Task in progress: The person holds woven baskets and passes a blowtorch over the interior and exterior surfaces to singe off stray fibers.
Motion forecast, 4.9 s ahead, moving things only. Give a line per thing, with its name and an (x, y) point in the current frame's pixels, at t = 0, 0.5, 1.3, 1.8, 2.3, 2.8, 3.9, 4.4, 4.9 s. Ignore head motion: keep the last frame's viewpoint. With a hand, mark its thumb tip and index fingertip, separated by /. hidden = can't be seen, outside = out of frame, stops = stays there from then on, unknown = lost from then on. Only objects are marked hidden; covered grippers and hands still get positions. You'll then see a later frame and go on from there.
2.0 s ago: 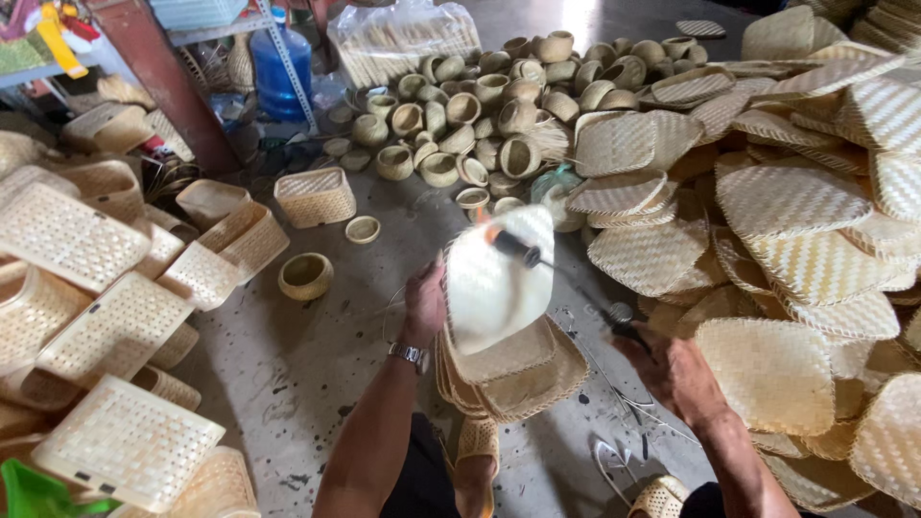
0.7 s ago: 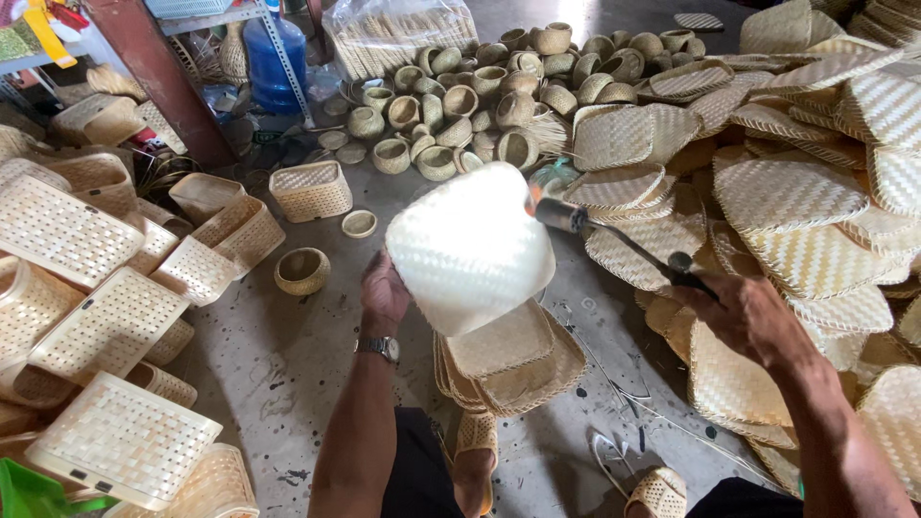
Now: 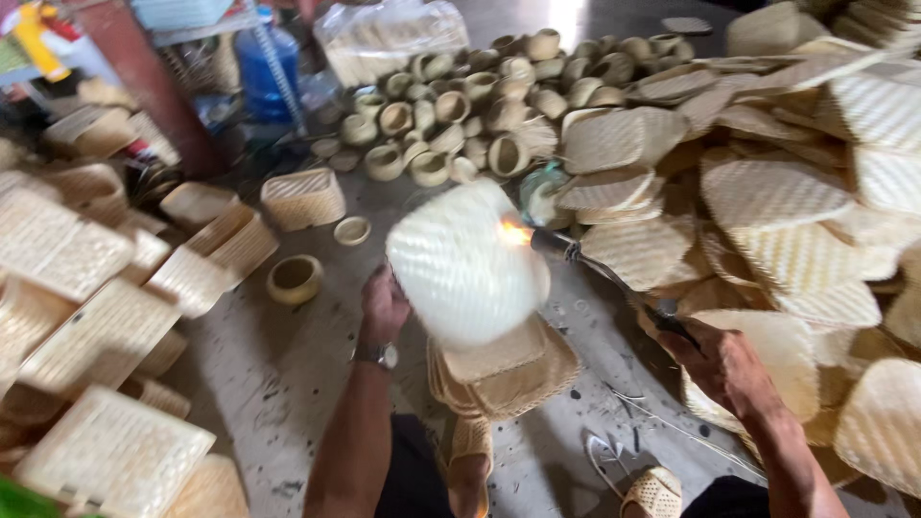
gas blowtorch: (616, 281) (878, 253) (773, 257) (711, 281) (707, 286) (693, 301) (610, 297) (622, 288) (604, 268)
square woven bamboo tray: (465, 263) (721, 275) (760, 367) stops
square woven bamboo tray: (492, 345) (492, 345) (493, 334) (494, 331) (474, 345) (461, 344) (474, 195) (481, 202) (492, 209)
left hand: (386, 263)/(406, 253) (631, 233)/(650, 232) (477, 378)/(456, 393) (484, 373)/(463, 377) (465, 371)/(440, 377) (461, 366)/(433, 365) (434, 259)/(433, 252) stops
right hand: (671, 336)/(662, 332) (873, 346)/(862, 346) (792, 340)/(790, 329) (739, 349)/(744, 352) (738, 355)/(735, 348) (729, 360)/(730, 348) (653, 354)/(653, 334) (661, 337)/(658, 319) (639, 321)/(641, 303)

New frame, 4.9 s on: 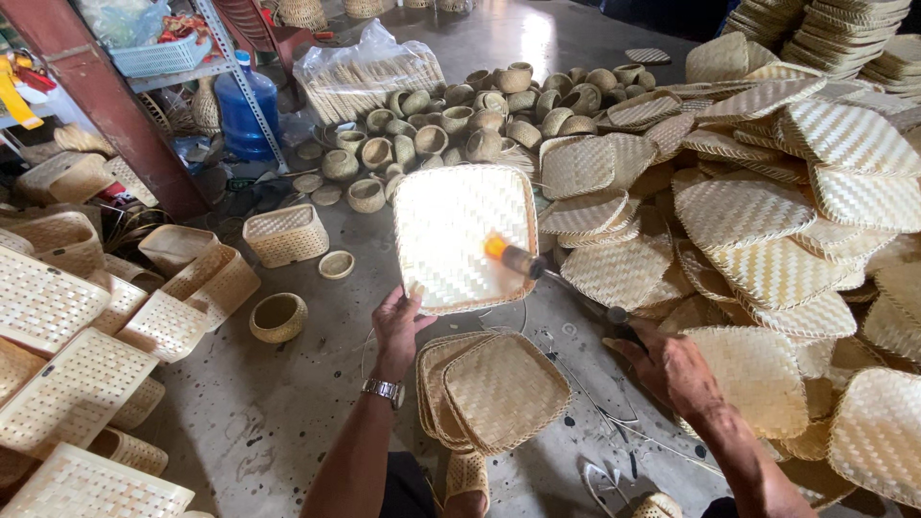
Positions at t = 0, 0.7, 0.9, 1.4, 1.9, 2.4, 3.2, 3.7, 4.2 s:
gas blowtorch: (578, 291) (612, 265) (620, 252) (617, 250) (603, 247) (588, 242) (570, 294) (618, 238) (682, 211)
square woven bamboo tray: (466, 239) (470, 244) (475, 250) (482, 261) (485, 268) (488, 274) (481, 260) (501, 258) (550, 278)
left hand: (418, 291)/(411, 281) (414, 293)/(407, 279) (416, 293)/(409, 279) (421, 293)/(415, 279) (426, 295)/(422, 280) (428, 299)/(423, 284) (422, 298)/(415, 285) (442, 314)/(445, 306) (485, 318)/(469, 303)
right hand: (615, 342)/(616, 324) (655, 317)/(657, 315) (662, 304)/(660, 295) (663, 298)/(657, 296) (642, 293)/(640, 294) (619, 292)/(617, 280) (600, 338)/(596, 326) (608, 314)/(615, 317) (646, 293)/(653, 300)

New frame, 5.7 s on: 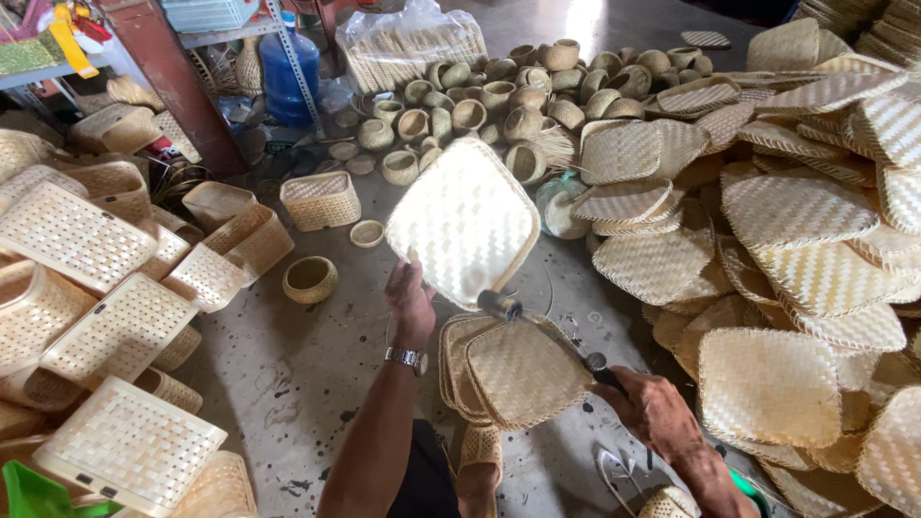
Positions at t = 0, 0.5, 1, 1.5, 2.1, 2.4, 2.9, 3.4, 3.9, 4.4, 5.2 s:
gas blowtorch: (557, 338) (596, 303) (612, 303) (616, 293) (581, 297) (647, 299) (651, 322) (612, 312) (581, 309) (560, 309) (631, 271)
square woven bamboo tray: (463, 223) (462, 236) (471, 250) (483, 270) (495, 295) (451, 327) (505, 342) (493, 308) (497, 286) (486, 266) (486, 265)
left hand: (413, 263)/(412, 258) (409, 269)/(410, 264) (414, 268)/(410, 265) (426, 267)/(426, 261) (447, 274)/(442, 264) (466, 285)/(477, 275) (478, 302)/(488, 288) (468, 290)/(466, 284) (450, 280)/(458, 272) (439, 277)/(442, 265) (417, 273)/(425, 262)
right hand: (599, 386)/(602, 381) (626, 357)/(631, 349) (643, 357)/(651, 353) (645, 349)/(646, 349) (620, 355)/(613, 340) (683, 367)/(680, 353) (678, 385)/(678, 379) (649, 372)/(647, 370) (653, 357)/(626, 350) (602, 371)/(595, 354) (670, 324)/(661, 314)

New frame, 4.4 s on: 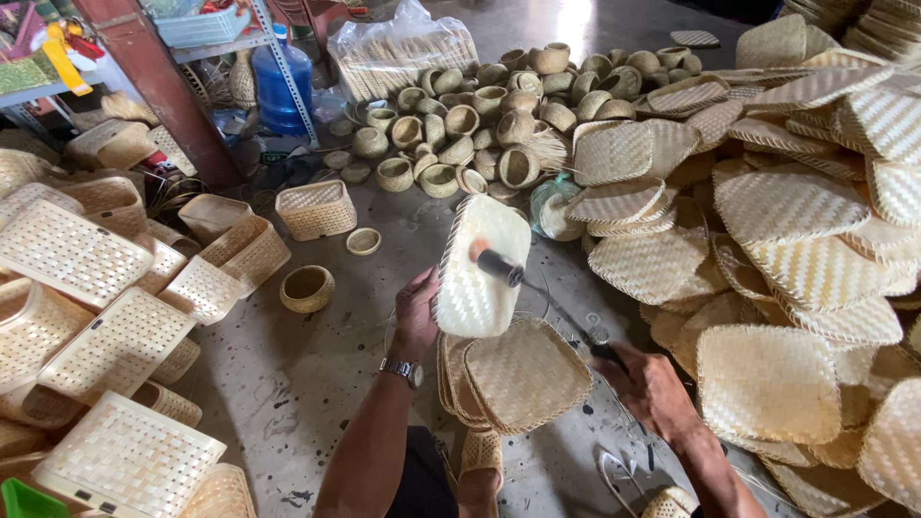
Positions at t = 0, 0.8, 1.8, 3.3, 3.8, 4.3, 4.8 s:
gas blowtorch: (555, 307) (625, 268) (582, 323) (605, 288) (586, 325) (643, 236) (654, 198)
square woven bamboo tray: (482, 266) (482, 265) (443, 237) (445, 237) (461, 247) (486, 255) (534, 273)
left hand: (436, 277)/(438, 266) (414, 274)/(421, 263) (384, 265)/(393, 252) (378, 267)/(387, 253) (391, 263)/(403, 252) (400, 271)/(410, 257) (436, 275)/(448, 260)
right hand: (598, 367)/(591, 351) (665, 319)/(656, 310) (631, 370)/(623, 363) (650, 347)/(640, 335) (626, 365)/(624, 348) (643, 316)/(651, 332) (642, 269)/(637, 273)

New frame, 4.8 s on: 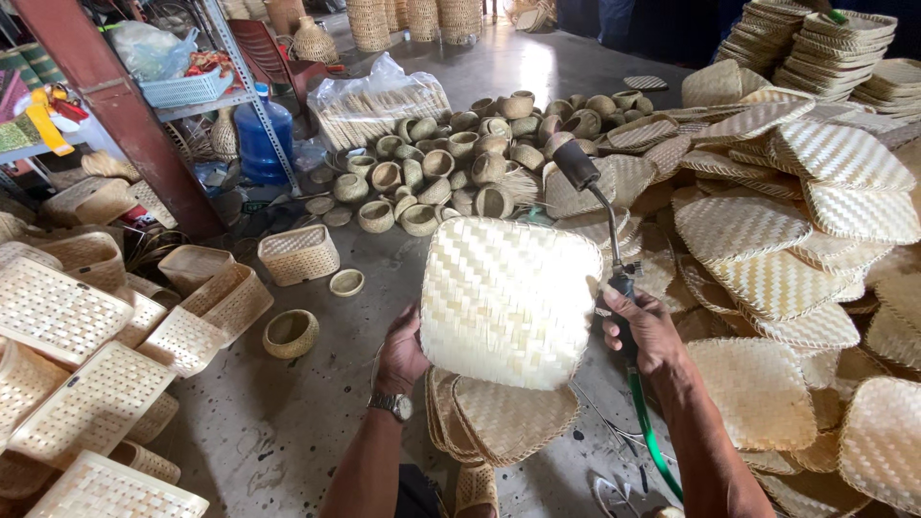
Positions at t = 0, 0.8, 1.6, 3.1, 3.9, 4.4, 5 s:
gas blowtorch: (613, 227) (565, 287) (540, 340) (863, 275) (796, 280) (719, 300) (690, 317)
square woven bamboo tray: (509, 302) (527, 380) (464, 298) (678, 384) (743, 389) stops
left hand: (419, 312)/(430, 297) (483, 339)/(477, 331) (399, 309)/(407, 303) (636, 317)/(648, 316) (475, 422)/(458, 430) (474, 432)/(455, 434) (476, 405)/(476, 414)
right hand: (609, 293)/(606, 297) (599, 353)/(596, 338) (616, 373)/(586, 369) (874, 360)/(859, 370) (813, 352)/(808, 350) (754, 370)/(753, 357) (725, 380)/(733, 373)

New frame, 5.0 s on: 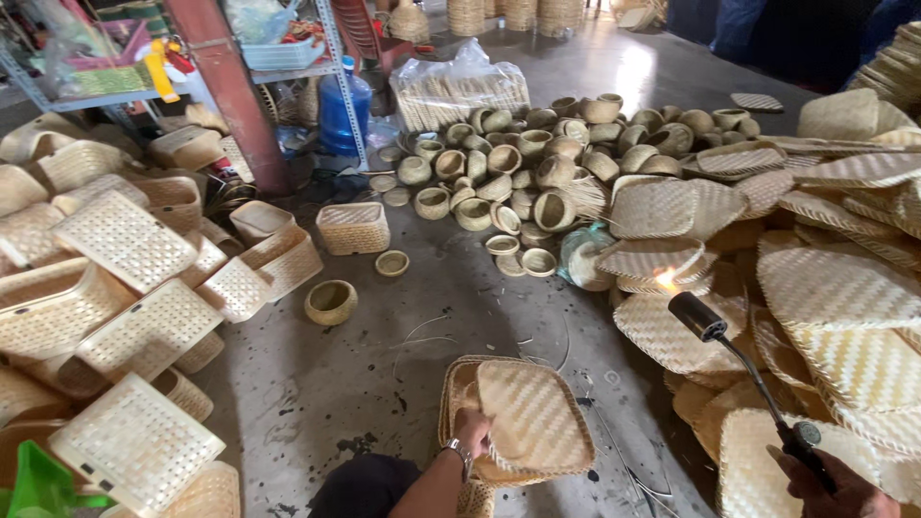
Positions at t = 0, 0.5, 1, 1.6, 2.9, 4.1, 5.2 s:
gas blowtorch: (757, 378) (616, 376) (599, 365) (612, 350) (645, 341) (629, 326) (722, 296)
square woven bamboo tray: (532, 416) (511, 265) (482, 250) (488, 250) (511, 291) (526, 314) (566, 326)
left hand: (497, 411)/(495, 420) (475, 311)/(477, 308) (452, 306)/(444, 293) (454, 307)/(446, 294) (460, 318)/(460, 305) (471, 329)/(473, 314) (515, 376)/(521, 358)
right hand: (785, 461)/(797, 454) (659, 444)/(666, 423) (625, 435)/(633, 412) (637, 415)/(640, 406) (667, 400)/(678, 384) (654, 380)/(658, 376) (689, 375)/(705, 376)

